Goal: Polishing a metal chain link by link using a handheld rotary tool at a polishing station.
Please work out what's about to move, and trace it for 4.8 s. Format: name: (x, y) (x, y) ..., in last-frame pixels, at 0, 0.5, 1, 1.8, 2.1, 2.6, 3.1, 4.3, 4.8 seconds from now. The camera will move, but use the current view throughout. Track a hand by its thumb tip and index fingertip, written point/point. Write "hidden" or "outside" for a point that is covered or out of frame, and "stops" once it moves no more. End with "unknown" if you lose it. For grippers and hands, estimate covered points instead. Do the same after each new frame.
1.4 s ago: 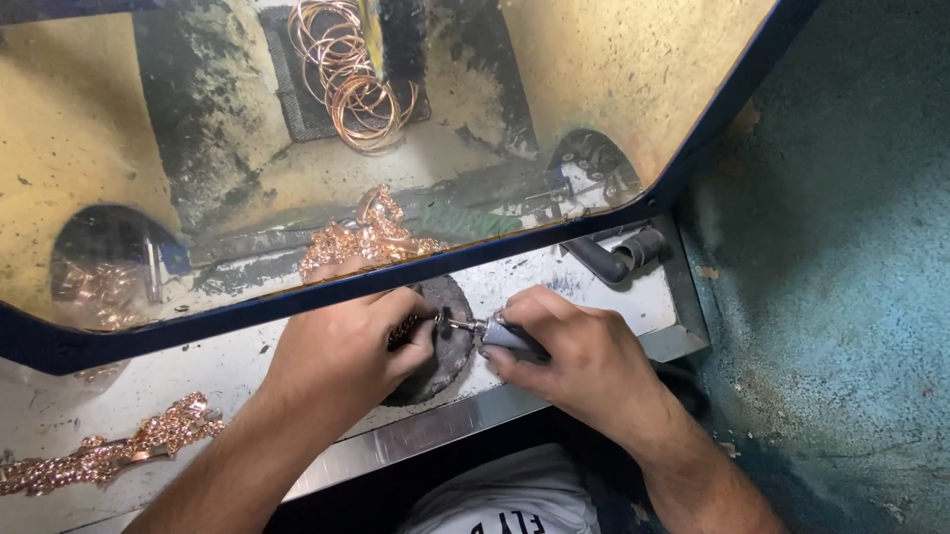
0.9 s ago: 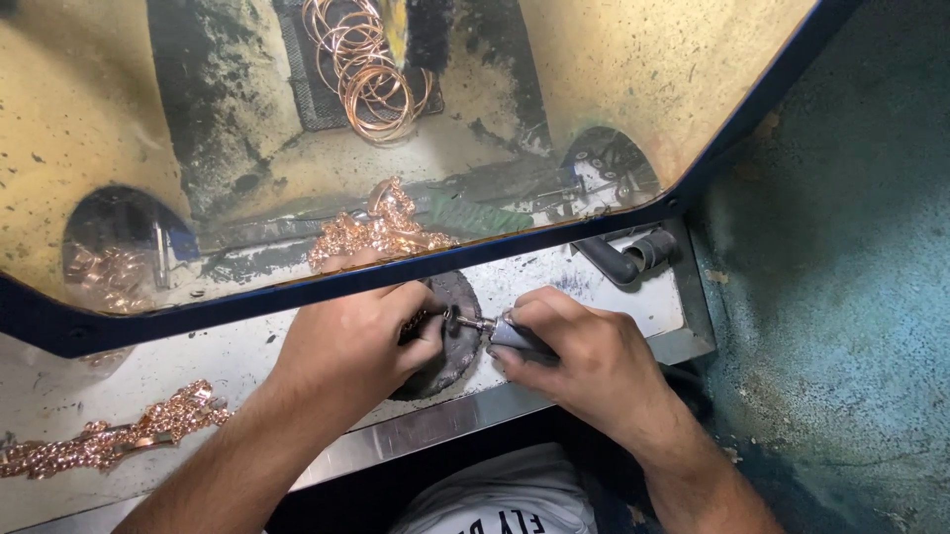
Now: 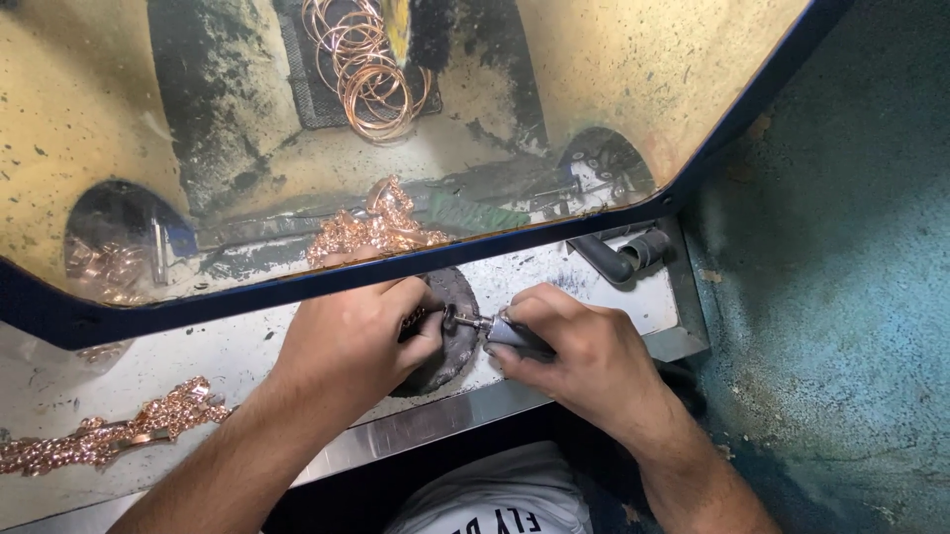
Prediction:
gray handheld rotary tool: (512, 334) (568, 269) (513, 329) (561, 284) (556, 263) (524, 335) (522, 333) (531, 336) (530, 331)
rose gold chain bracelet with nameplate: (414, 317) (411, 319) (414, 319) (421, 315) (419, 316) (422, 319) (428, 317) (433, 316) (435, 312)
right hand: (496, 351)/(514, 320) (543, 279)/(573, 252) (494, 344)/(512, 314) (528, 290)/(555, 261) (531, 268)/(562, 252) (499, 347)/(518, 315) (506, 347)/(524, 315) (512, 352)/(531, 320) (510, 347)/(529, 307)

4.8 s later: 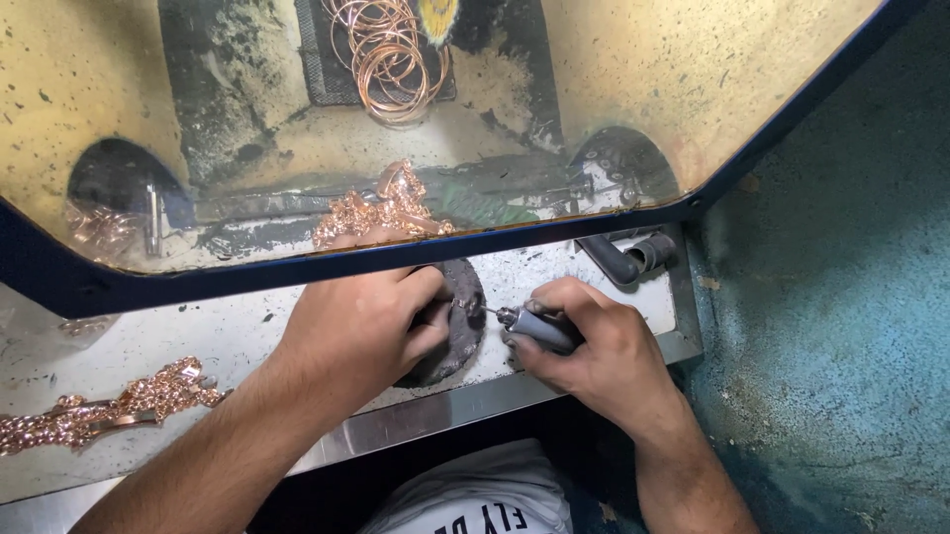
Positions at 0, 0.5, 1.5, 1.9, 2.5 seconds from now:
gray handheld rotary tool: (539, 328) (530, 331) (568, 321) stops
rose gold chain bracelet with nameplate: (444, 304) (440, 305) (371, 336) (380, 338) (373, 330)
left hand: (443, 306)/(426, 299) (441, 311)/(426, 303) (354, 386)/(340, 333) (341, 370)/(342, 346) (342, 377)/(341, 336)
right hand: (518, 343)/(540, 303) (514, 347)/(532, 312) (550, 335)/(569, 302) stops

